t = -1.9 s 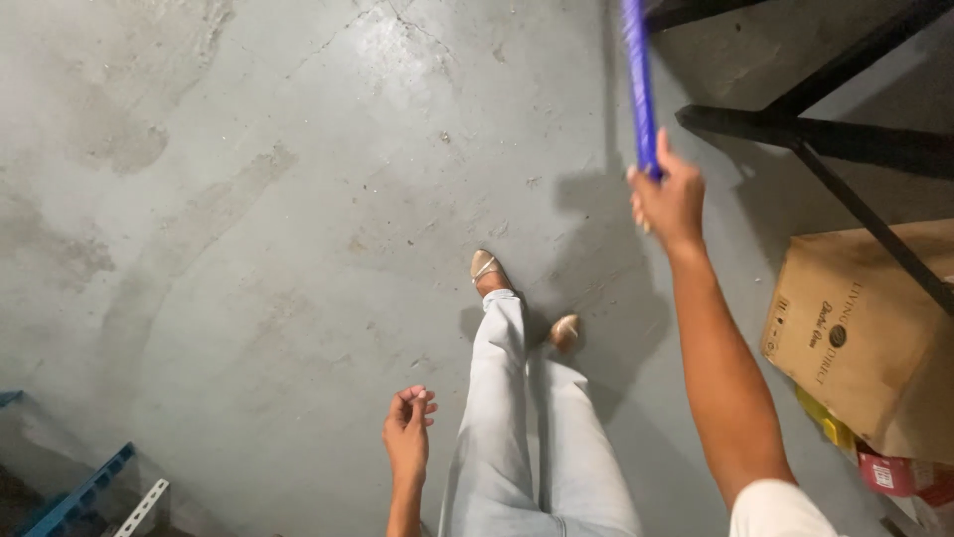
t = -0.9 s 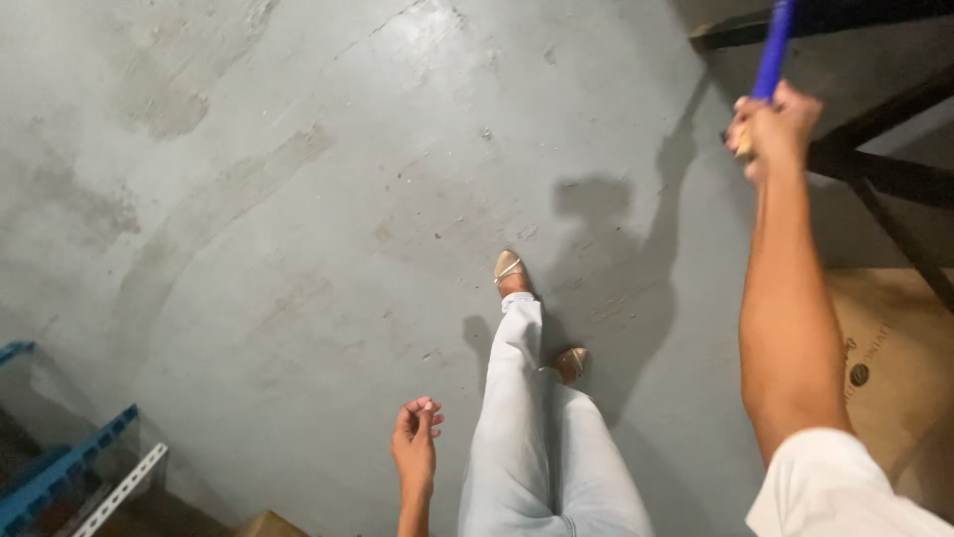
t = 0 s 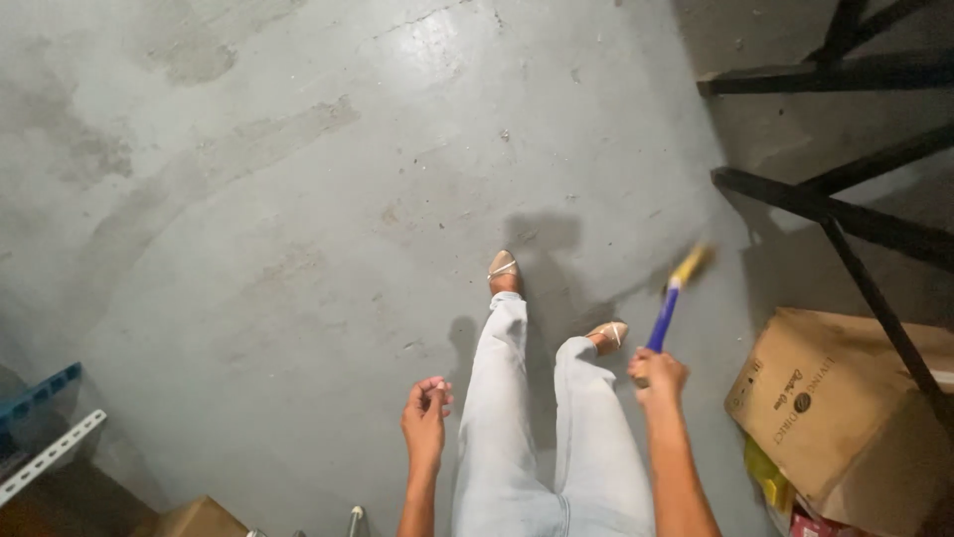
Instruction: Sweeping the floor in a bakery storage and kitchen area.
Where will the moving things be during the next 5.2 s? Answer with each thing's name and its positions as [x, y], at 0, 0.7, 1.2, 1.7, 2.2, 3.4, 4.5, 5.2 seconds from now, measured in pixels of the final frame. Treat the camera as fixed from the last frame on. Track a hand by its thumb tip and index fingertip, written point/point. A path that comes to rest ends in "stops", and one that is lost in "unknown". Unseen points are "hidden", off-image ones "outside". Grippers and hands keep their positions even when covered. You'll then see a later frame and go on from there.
broom with purple handle and straw bristles: [669, 301] [529, 62] [584, 298] [345, 165] [464, 283] [336, 97] [205, 148] [338, 439]
left hand: [438, 385]/[442, 381] [428, 428]/[431, 423] [448, 414]/[452, 408] [452, 419]/[455, 412] [488, 415]/[489, 408] [557, 360]/[559, 355] [497, 408]/[503, 400] [465, 412]/[472, 402]
right hand: [644, 344]/[647, 343] [563, 176]/[572, 143] [577, 322]/[583, 325] [460, 302]/[452, 257] [542, 275]/[537, 280] [431, 69]/[425, 69] [281, 118]/[283, 119] [373, 396]/[364, 395]

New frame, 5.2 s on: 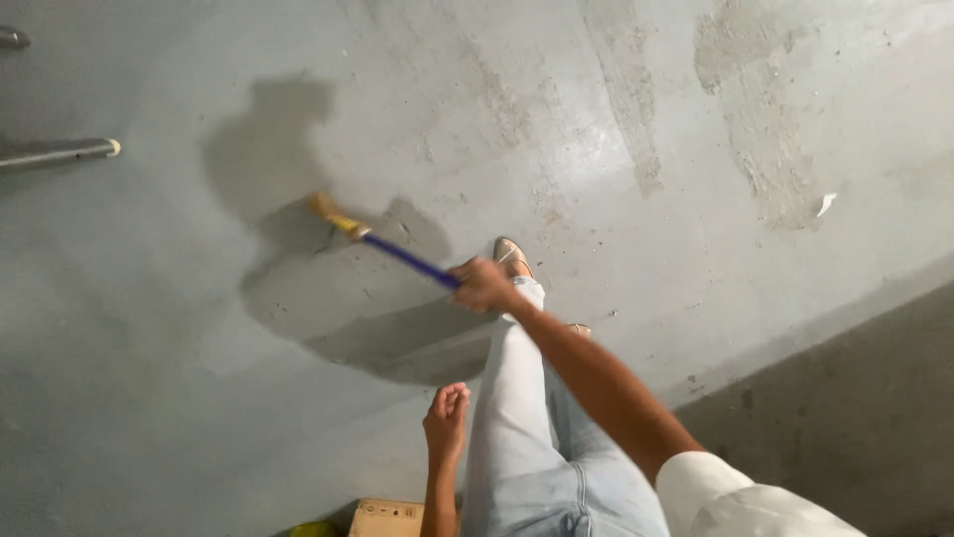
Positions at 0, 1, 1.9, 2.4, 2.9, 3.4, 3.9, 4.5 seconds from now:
broom with purple handle and straw bristles: [385, 246] [297, 235] outside [424, 1] outside [182, 48] outside outside
left hand: [463, 392]/[461, 388] [454, 352]/[456, 348] [499, 233]/[501, 233] [467, 232]/[468, 234] [424, 114]/[431, 118] [219, 61]/[232, 88] [252, 2]/[253, 19] outside
right hand: [459, 296]/[449, 277] [391, 271]/[377, 245] [553, 83]/[546, 48] [549, 53]/[534, 42] outside [299, 73]/[287, 56] outside outside

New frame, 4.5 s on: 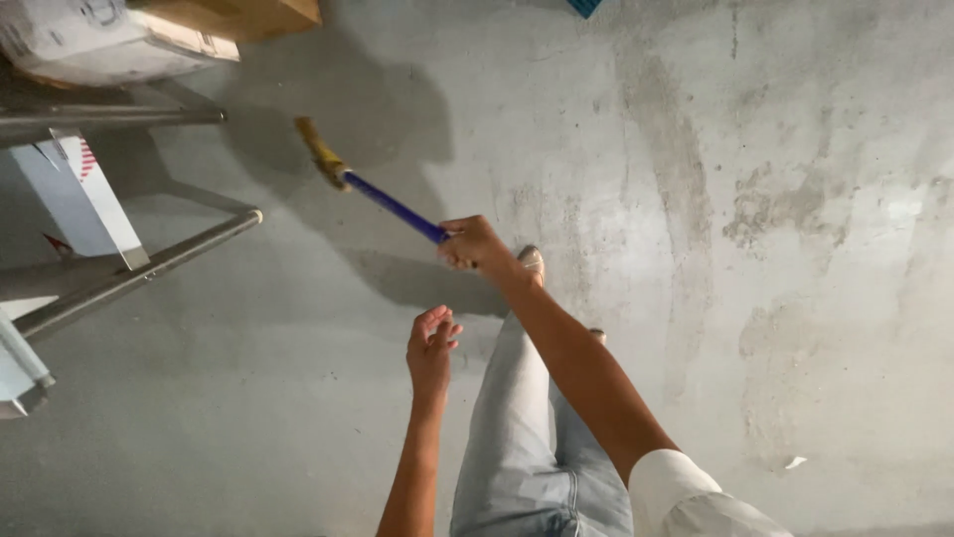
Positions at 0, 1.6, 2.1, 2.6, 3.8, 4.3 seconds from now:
broom with purple handle and straw bristles: [373, 192] outside [738, 137] outside outside outside
right hand: [441, 251]/[435, 232] [893, 293]/[881, 287] [778, 255]/[775, 231] [931, 272]/[926, 272] outside outside

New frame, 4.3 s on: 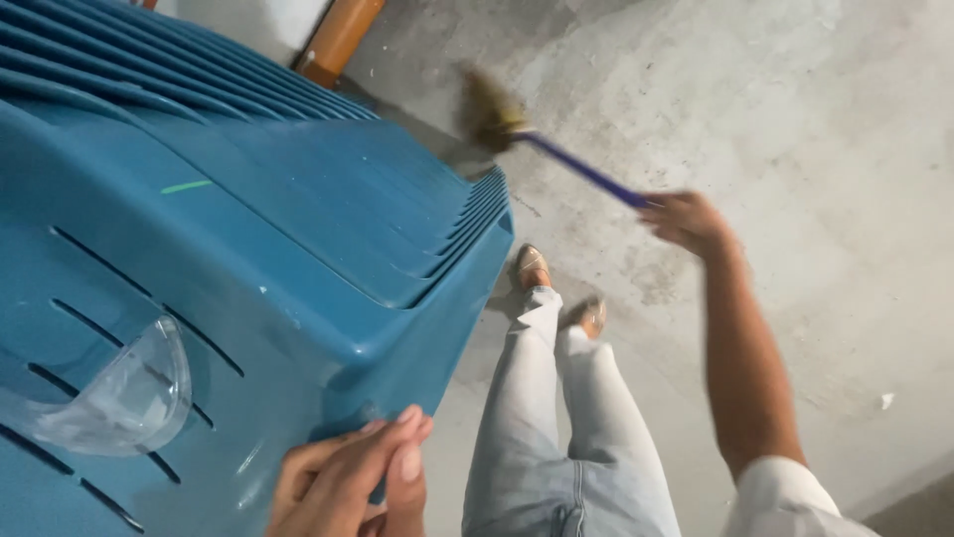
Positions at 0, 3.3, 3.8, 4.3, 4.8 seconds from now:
broom with purple handle and straw bristles: [552, 149] [728, 105] [736, 143] [794, 274] [586, 292]
right hand: [657, 210]/[645, 199] [759, 266]/[744, 250] [768, 253]/[765, 235] [656, 358]/[697, 355] [580, 314]/[582, 311]

